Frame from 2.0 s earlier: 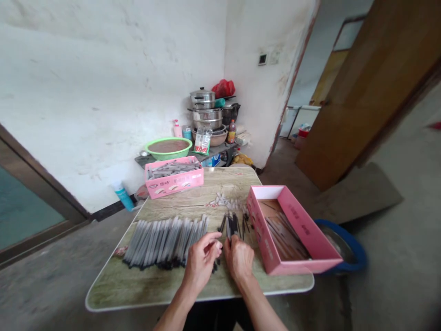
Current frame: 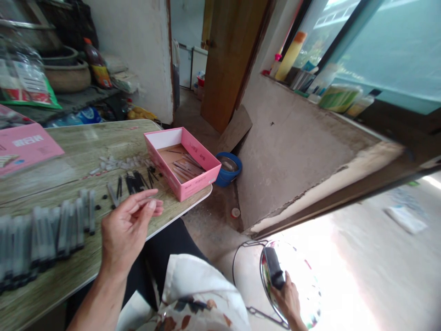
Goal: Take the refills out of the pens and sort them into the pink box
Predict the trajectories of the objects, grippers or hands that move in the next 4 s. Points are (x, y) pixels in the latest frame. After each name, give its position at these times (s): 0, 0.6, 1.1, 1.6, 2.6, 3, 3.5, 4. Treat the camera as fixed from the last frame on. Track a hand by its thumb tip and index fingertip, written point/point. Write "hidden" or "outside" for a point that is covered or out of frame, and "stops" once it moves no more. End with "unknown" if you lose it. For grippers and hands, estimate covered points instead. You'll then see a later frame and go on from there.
smartphone: hidden (212, 233) (166, 230) (166, 233) (168, 234) (167, 234) (154, 230) (142, 224)
left hand: (157, 202)/(156, 192) (198, 232)/(204, 221) (136, 227)/(182, 217) (138, 223)/(186, 216) (142, 221)/(184, 210) (136, 224)/(185, 210) (101, 229)/(182, 206) (70, 229)/(180, 201)

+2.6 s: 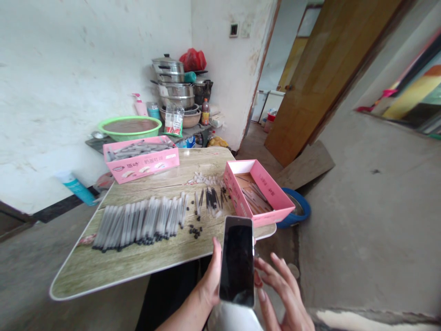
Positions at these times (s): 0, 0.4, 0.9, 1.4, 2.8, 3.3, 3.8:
smartphone: (238, 261) (238, 261) (239, 254) (243, 247) (244, 254) stops
left hand: (219, 237)/(255, 244) (217, 237)/(256, 244) (209, 234)/(262, 242) (207, 229)/(270, 239) (214, 229)/(265, 237) (216, 232)/(270, 246) (216, 231)/(265, 243)
right hand: (263, 291)/(261, 273) (262, 289)/(260, 273) (280, 299)/(278, 284) (277, 299)/(276, 284) (274, 292)/(274, 271) unknown

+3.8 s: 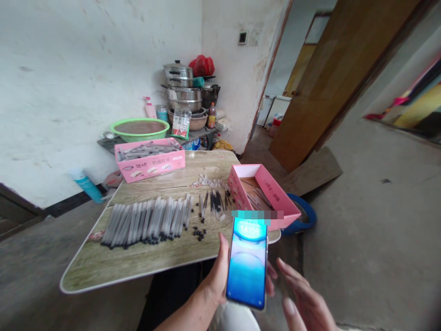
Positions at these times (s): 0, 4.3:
smartphone: (247, 260) outside
left hand: (221, 234)/(270, 249) (257, 251)/(261, 232)
right hand: (286, 299)/(287, 279) outside

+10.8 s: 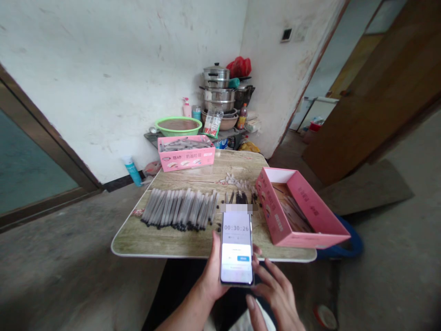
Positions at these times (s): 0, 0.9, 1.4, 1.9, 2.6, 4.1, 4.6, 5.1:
right hand: (254, 295)/(251, 292) (250, 289)/(246, 284) (249, 289)/(244, 284) (249, 289)/(244, 284) (251, 289)/(246, 285) stops

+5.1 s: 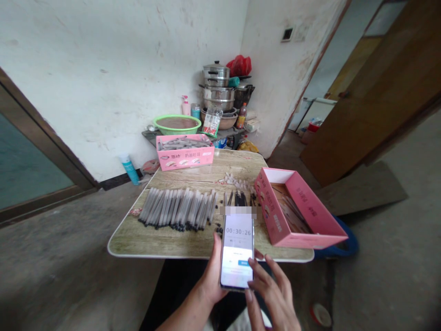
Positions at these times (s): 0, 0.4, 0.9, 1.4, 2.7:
right hand: (251, 290)/(248, 286) (253, 291)/(248, 288) (253, 292)/(249, 288) (235, 293)/(231, 288) (236, 293)/(232, 291)

